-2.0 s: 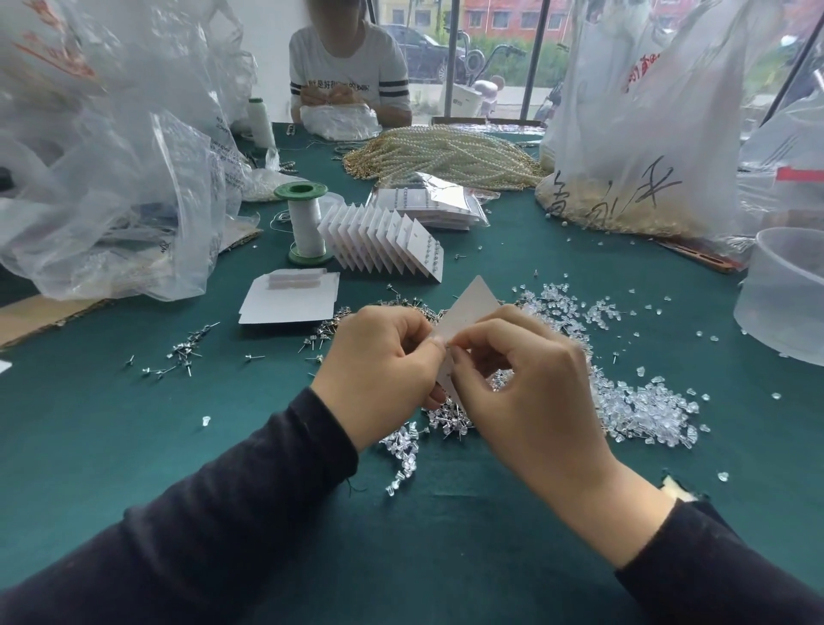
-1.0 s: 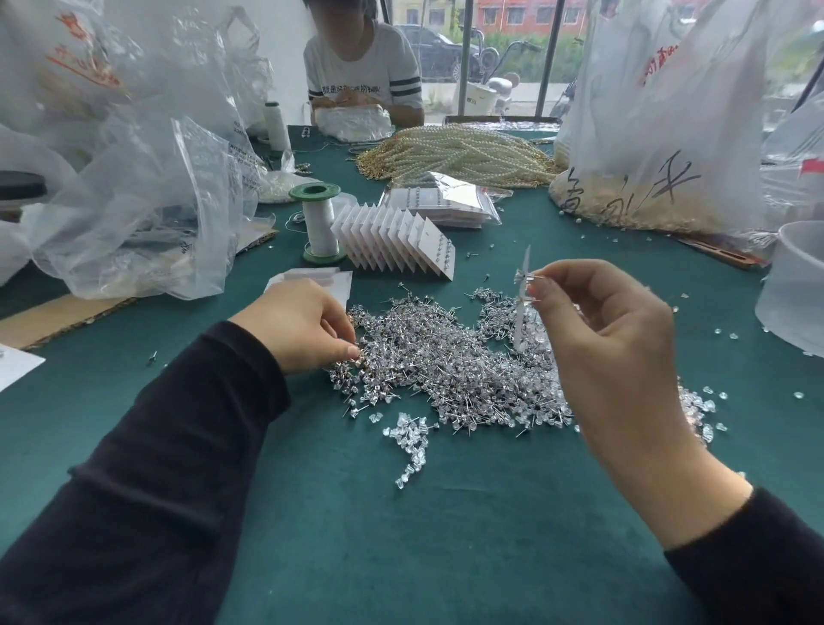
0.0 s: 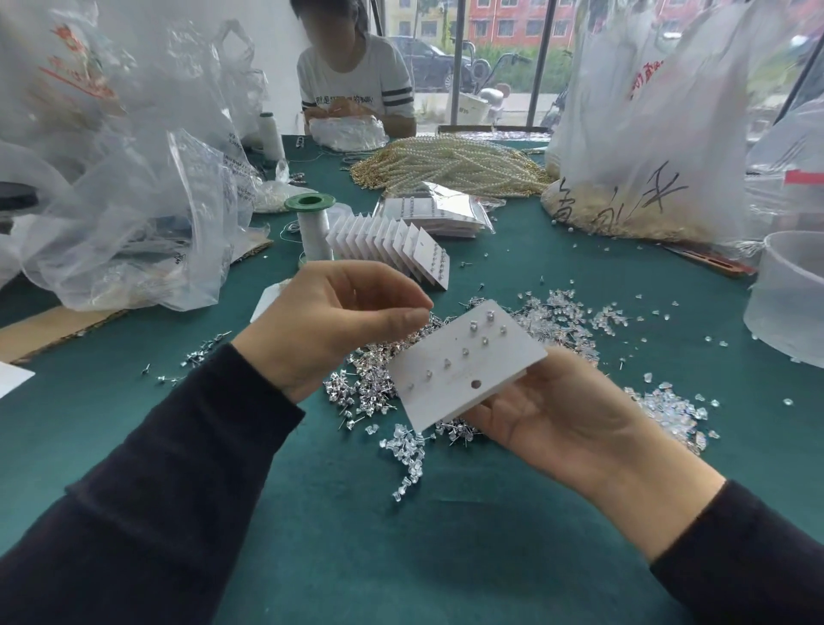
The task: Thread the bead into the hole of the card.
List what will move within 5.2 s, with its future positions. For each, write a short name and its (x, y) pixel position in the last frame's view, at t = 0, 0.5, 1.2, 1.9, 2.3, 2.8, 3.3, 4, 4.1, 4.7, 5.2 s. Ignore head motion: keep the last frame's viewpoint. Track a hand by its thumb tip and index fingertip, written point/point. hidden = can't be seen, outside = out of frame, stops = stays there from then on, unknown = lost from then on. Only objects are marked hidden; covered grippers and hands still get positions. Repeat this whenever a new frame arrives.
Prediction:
white earring display card: (466, 365) (463, 365) (487, 346) (449, 307) (428, 306) (390, 293) (398, 304) (399, 308) (401, 312) (399, 324) (401, 333)
left hand: (426, 329)/(436, 313) (465, 332)/(456, 325) (495, 342)/(470, 324) (471, 337)/(466, 328) (438, 333)/(442, 322) (410, 306)/(395, 288) (407, 310)/(402, 296) (408, 313)/(399, 302) (410, 316)/(398, 302) (413, 328)/(409, 318) (416, 338)/(406, 331)
right hand: (480, 345)/(451, 340) (473, 351)/(442, 338) (483, 333)/(453, 321) (470, 338)/(470, 323) (448, 359)/(432, 323) (453, 391)/(437, 381) (425, 445)/(410, 437) (391, 462)/(375, 465) (397, 454)/(380, 454) (393, 452)/(397, 459) (394, 446)/(392, 454)

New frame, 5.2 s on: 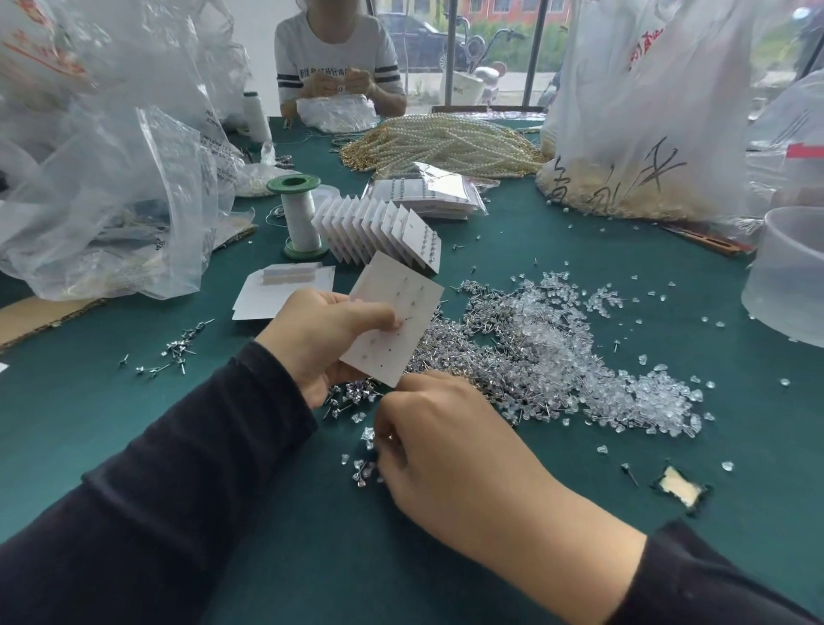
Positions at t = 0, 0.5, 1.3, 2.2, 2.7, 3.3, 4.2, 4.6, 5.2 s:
white earring display card: (388, 318) (386, 314) (400, 323) (418, 330) (413, 334) (412, 337) (415, 332) (412, 334) (518, 267)
left hand: (403, 323)/(393, 316) (397, 318)/(390, 308) (413, 334)/(401, 325) (432, 338)/(423, 329) (431, 341)/(417, 341) (430, 342)/(413, 338) (436, 334)/(428, 328) (428, 338)/(428, 329) (336, 312)/(334, 300)
right hand: (380, 435)/(378, 443) (414, 405)/(394, 411) (453, 323)/(449, 322) (439, 331)/(434, 326) (437, 337)/(428, 333) (441, 341)/(429, 337) (447, 331)/(441, 333) (449, 330)/(442, 334) (516, 278)/(518, 278)

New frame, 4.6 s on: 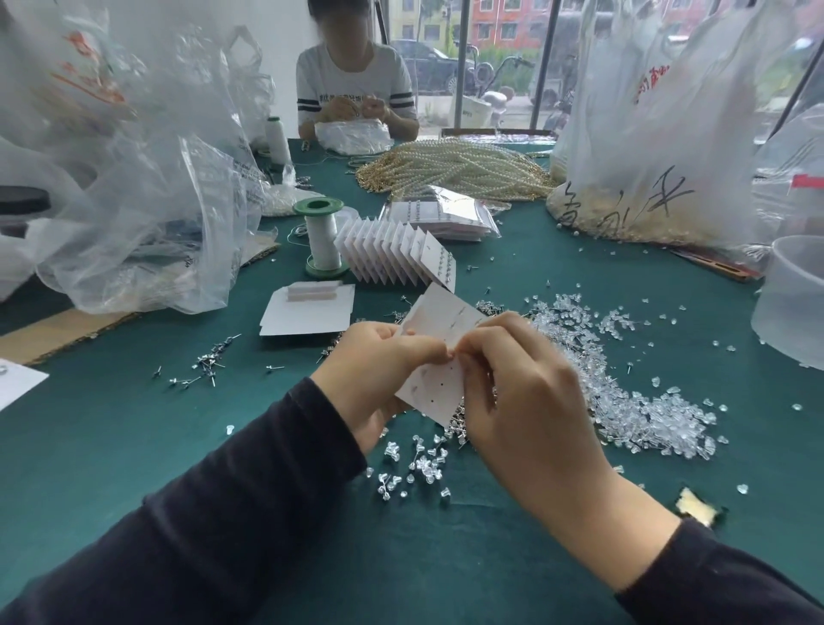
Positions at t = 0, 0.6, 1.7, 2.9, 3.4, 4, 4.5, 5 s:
white earring display card: (435, 353) (538, 291) (504, 319) (457, 353) (446, 349) (389, 304) (401, 320) (417, 333)
left hand: (450, 357)/(451, 349) (359, 330)/(357, 318) (479, 367)/(490, 360) (488, 369)/(492, 360) (464, 369)/(473, 358) (408, 313)/(408, 296) (419, 336)/(423, 320) (436, 351)/(431, 338)
right hand: (471, 350)/(464, 353) (535, 302)/(538, 302) (490, 351)/(467, 324) (492, 339)/(486, 337) (482, 341)/(474, 332) (423, 444)/(411, 448) (421, 446)/(420, 458) (468, 370)/(469, 368)

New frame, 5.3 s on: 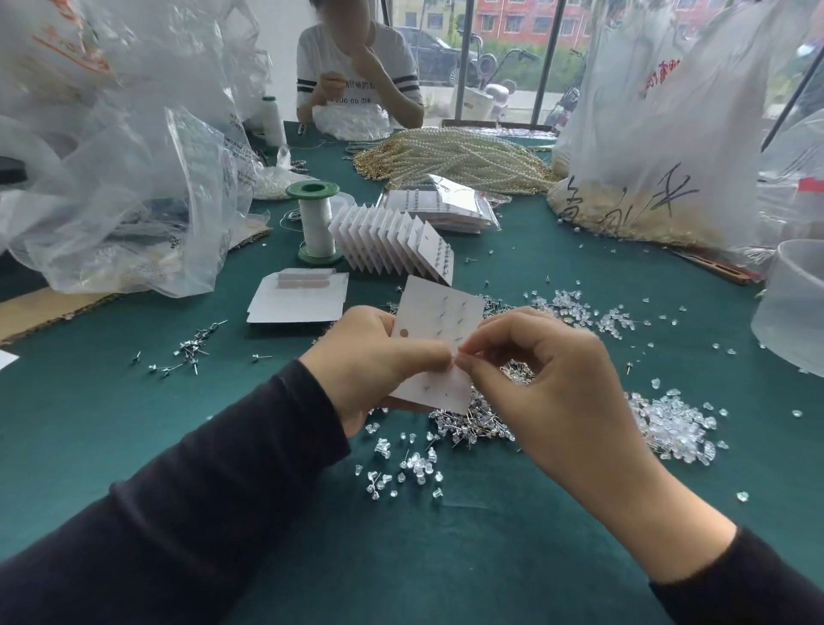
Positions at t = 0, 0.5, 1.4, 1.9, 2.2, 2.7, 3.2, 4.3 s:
white earring display card: (434, 344) (432, 344) (434, 353) (439, 349) (440, 349) (443, 336) (524, 291) (504, 309)
left hand: (447, 366)/(457, 356) (447, 370)/(459, 357) (462, 375)/(459, 368) (453, 364)/(464, 361) (455, 363)/(468, 359) (482, 355)/(476, 365) (424, 431)/(424, 420) (378, 388)/(373, 378)
right hand: (453, 362)/(454, 355) (456, 365)/(455, 362) (457, 374)/(447, 374) (466, 363)/(463, 363) (465, 365)/(463, 367) (470, 352)/(467, 354) (513, 312)/(510, 314) (515, 332)/(494, 320)

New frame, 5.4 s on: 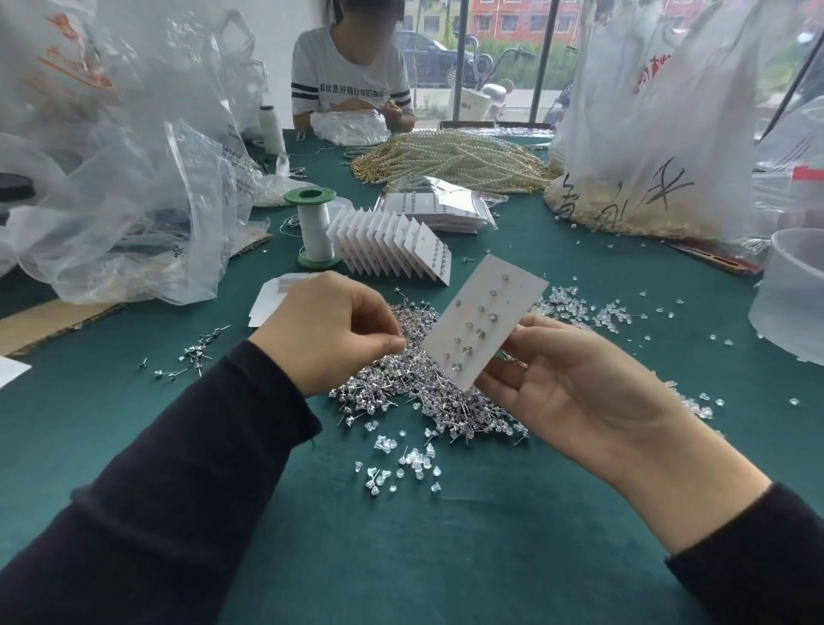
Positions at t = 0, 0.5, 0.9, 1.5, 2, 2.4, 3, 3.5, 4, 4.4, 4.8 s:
white earring display card: (484, 322) (455, 349) (452, 354) (441, 317) (424, 319) (425, 333) (445, 368) (454, 380) stops
left hand: (412, 342)/(411, 341) (471, 309)/(470, 304) (472, 302)/(464, 307) (440, 286)/(443, 296) (409, 283)/(411, 292) (410, 300)/(408, 309) (447, 327)/(440, 334) (460, 332)/(460, 349) (459, 328)/(466, 358) (457, 322)/(455, 351) (457, 322)/(459, 354)
right hand: (502, 336)/(465, 311) (459, 364)/(429, 342) (456, 366)/(424, 349) (452, 352)/(459, 345) (433, 447)/(426, 455) (436, 419)/(428, 427) (469, 337)/(470, 335) (457, 345)/(469, 359) (456, 350)/(467, 368) (463, 344)/(464, 349) (461, 346)/(460, 351)

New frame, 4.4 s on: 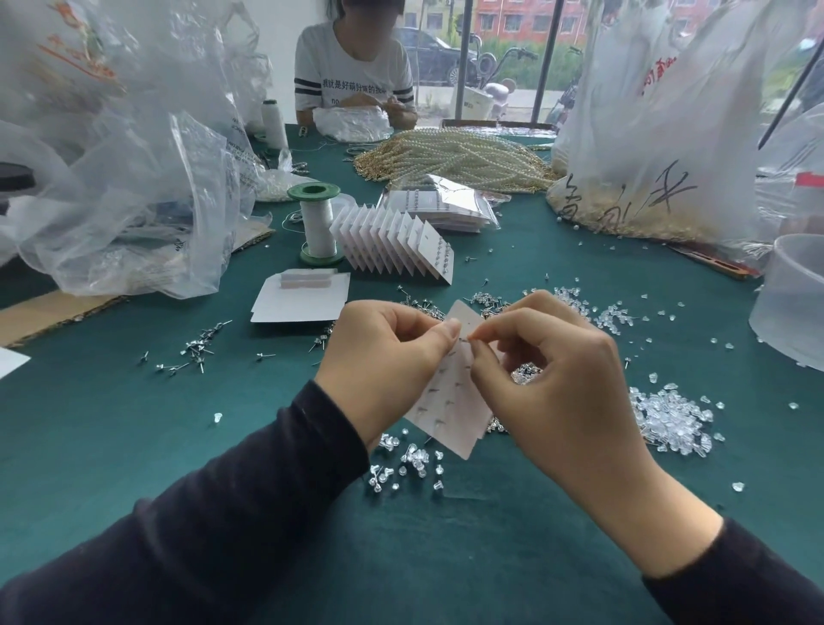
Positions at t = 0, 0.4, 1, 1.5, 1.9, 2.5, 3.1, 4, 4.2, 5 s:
white earring display card: (458, 379) (457, 381) (457, 381) (474, 351) (508, 326) (487, 366) (482, 367) (451, 314) (437, 322) (437, 295)
left hand: (462, 321)/(460, 350) (462, 321)/(463, 353) (462, 326)/(462, 352) (440, 297)/(440, 333) (335, 349)/(337, 350) (462, 316)/(469, 303) (451, 305)/(455, 298) (408, 290)/(405, 313) (397, 287)/(393, 312) (382, 268)/(387, 297)
right hand: (468, 343)/(469, 348) (466, 345)/(464, 350) (462, 347)/(465, 354) (487, 319)/(482, 323) (521, 303)/(513, 300) (492, 343)/(421, 319) (503, 311)/(432, 315) (470, 330)/(481, 316) (438, 405)/(428, 396) (478, 360)/(471, 360)

